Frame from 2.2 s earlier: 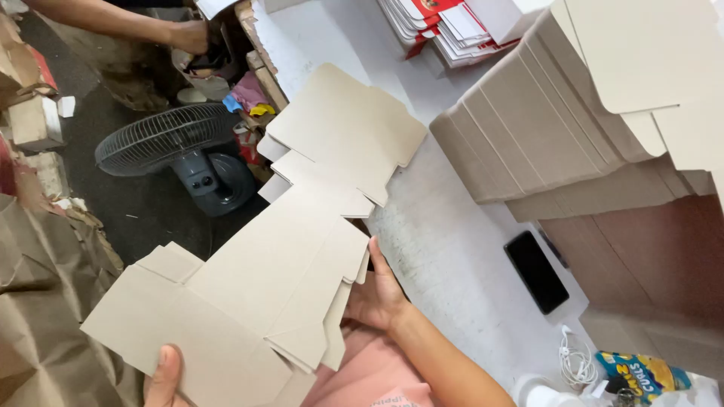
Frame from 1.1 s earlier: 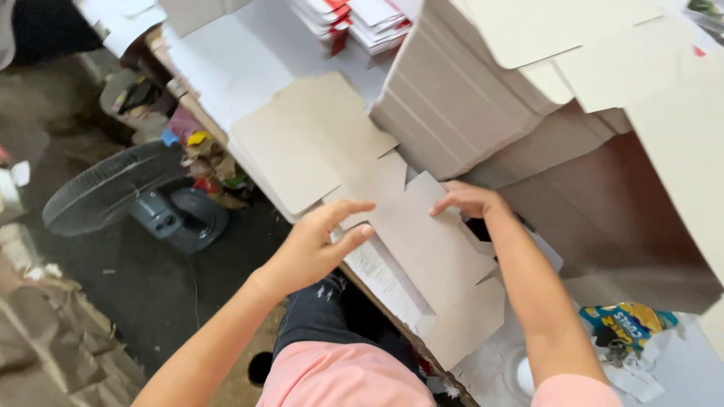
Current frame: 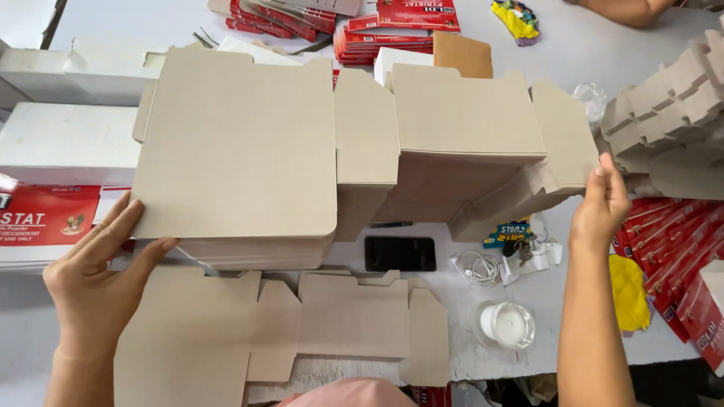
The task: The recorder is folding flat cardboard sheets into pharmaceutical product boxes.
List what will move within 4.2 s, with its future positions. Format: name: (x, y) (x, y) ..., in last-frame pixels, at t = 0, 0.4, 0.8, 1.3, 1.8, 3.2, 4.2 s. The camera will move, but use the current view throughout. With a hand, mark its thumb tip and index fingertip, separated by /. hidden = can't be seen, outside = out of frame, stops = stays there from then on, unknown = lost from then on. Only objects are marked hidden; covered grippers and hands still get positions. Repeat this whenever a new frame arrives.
bundle of flat cardboard box blanks: (277, 328) (277, 328) (277, 328) (277, 328) (296, 328) (284, 336) (278, 349)
left hand: (172, 232)/(139, 202) (188, 246)/(164, 210) (177, 240)/(162, 216) (194, 243)/(160, 198) (149, 323)/(117, 329) outside/(52, 404) (110, 399)/(79, 370)
right hand: (592, 166)/(599, 152) (597, 195)/(610, 167) (574, 192)/(590, 170) (573, 190)/(586, 176) (430, 327)/(464, 316) (490, 329)/(498, 300) (411, 338)/(379, 306)

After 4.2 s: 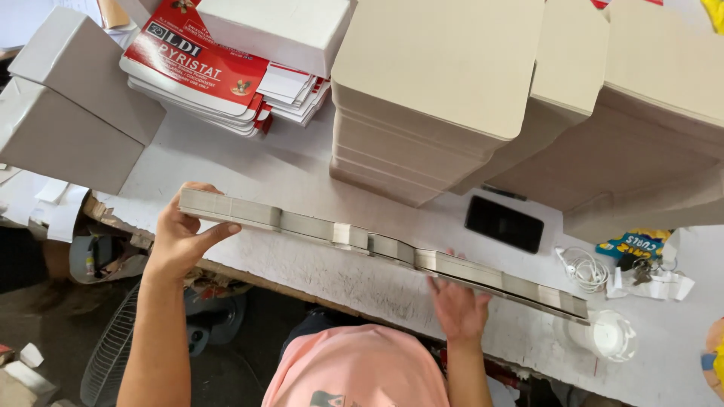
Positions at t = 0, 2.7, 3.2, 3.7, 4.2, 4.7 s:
red Pyristat box blank with brown back: hidden hidden (326, 299) (412, 312) (417, 312) (420, 313)
left hand: (238, 228)/(220, 197) (298, 255)/(315, 218) (310, 281)/(321, 246) (399, 313)/(406, 282) (406, 316)/(406, 277) (408, 317)/(406, 278)
right hand: (489, 294)/(461, 257) (612, 191)/(620, 204) (365, 346)/(367, 336) (476, 311)/(483, 287) (482, 308)/(489, 286) (464, 317)/(470, 299)

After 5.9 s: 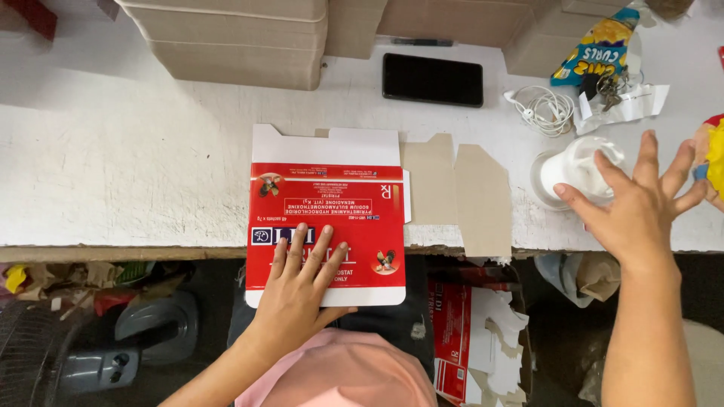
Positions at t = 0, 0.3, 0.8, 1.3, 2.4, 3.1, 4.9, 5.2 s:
red Pyristat box blank with brown back: (348, 217) (341, 217) (315, 218) (308, 210) (297, 205) (303, 190) (265, 246) (271, 263)
left hand: (355, 308)/(341, 243) (354, 311)/(341, 244) (353, 312)/(341, 246) (354, 311)/(340, 245) (312, 244)/(287, 192) (312, 247)/(280, 191) (400, 235)/(397, 191) (396, 235)/(395, 203)
right hand: (557, 196)/(588, 176) (606, 192)/(610, 175) (423, 190)/(415, 178) (425, 187)/(412, 177) (416, 214)/(432, 174) (411, 215)/(425, 174) unknown

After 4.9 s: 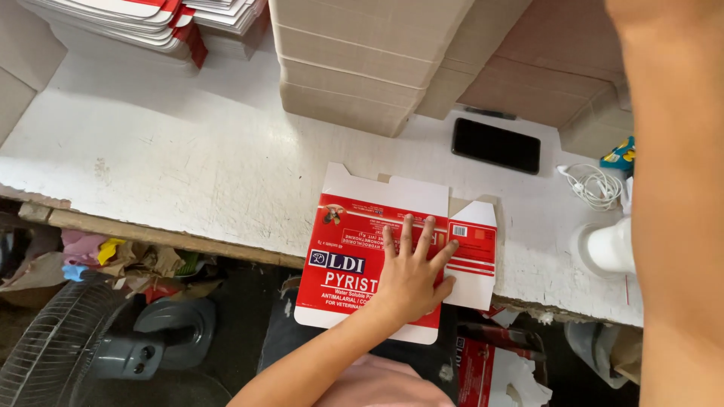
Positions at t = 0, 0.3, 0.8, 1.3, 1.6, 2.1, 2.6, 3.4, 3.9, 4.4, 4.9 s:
red Pyristat box blank with brown back: (390, 254) (367, 274) (420, 273) (420, 273) (420, 273) hidden hidden hidden hidden hidden hidden
red Pyristat box blank with brown back: hidden (394, 162) (359, 231) (351, 224) (389, 233) (401, 246) (398, 243) (400, 247) (399, 246) stops
left hand: (452, 278)/(454, 238) (443, 279)/(445, 249) (447, 274)/(445, 257) (358, 249)/(362, 226) (357, 235)/(369, 202) (364, 245)/(358, 203) (371, 254)/(364, 211) (392, 332)/(396, 259) (394, 331)/(395, 261) (370, 272)/(356, 217) (367, 267)/(353, 218)

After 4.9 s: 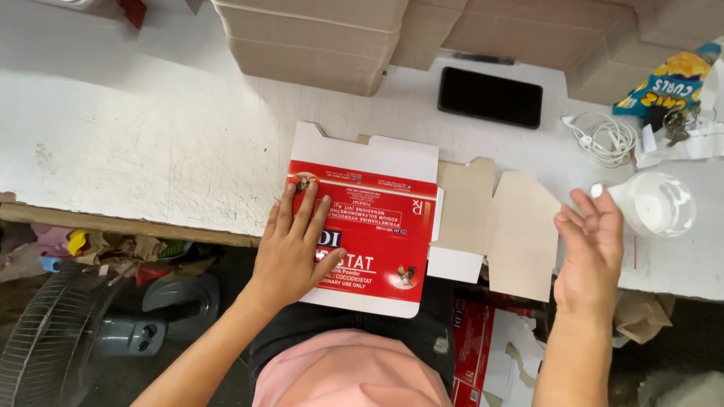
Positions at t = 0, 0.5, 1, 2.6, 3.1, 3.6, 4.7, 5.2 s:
red Pyristat box blank with brown back: (379, 222) (376, 224) (377, 223) (374, 220) (370, 225) (377, 222) (384, 265) hidden
red Pyristat box blank with brown back: hidden hidden hidden hidden hidden hidden (324, 206) (380, 222)
left hand: (343, 252)/(324, 198) (342, 248)/(324, 194) (339, 253)/(324, 197) (439, 249)/(441, 203) (436, 250)/(436, 204) (440, 249)/(441, 204) (360, 230)/(356, 214) (334, 218)/(326, 167)
right hand: (552, 223)/(584, 189) (452, 231)/(472, 191) (453, 233)/(469, 189) unknown

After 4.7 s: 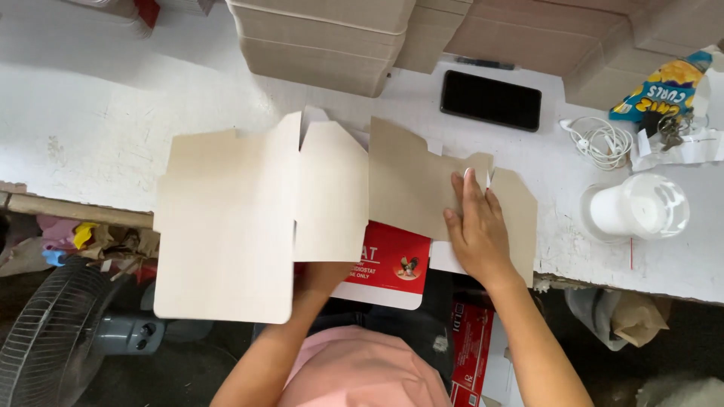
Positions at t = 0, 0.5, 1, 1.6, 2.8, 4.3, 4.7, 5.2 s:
red Pyristat box blank with brown back: (334, 203) (388, 218) (380, 218) stops
left hand: (368, 226)/(363, 211) (345, 213)/(337, 165) (348, 224)/(340, 179) (351, 224)/(340, 180) (368, 311)/(365, 241) (337, 243)/(325, 190) (335, 242)/(324, 190) (328, 229)/(325, 188)
right hand: (448, 209)/(471, 168) (461, 207)/(489, 163) (443, 217)/(490, 164) (440, 215)/(483, 162) (462, 205)/(448, 191) (455, 227)/(476, 187) (455, 224)/(474, 183) (459, 225)/(483, 183)

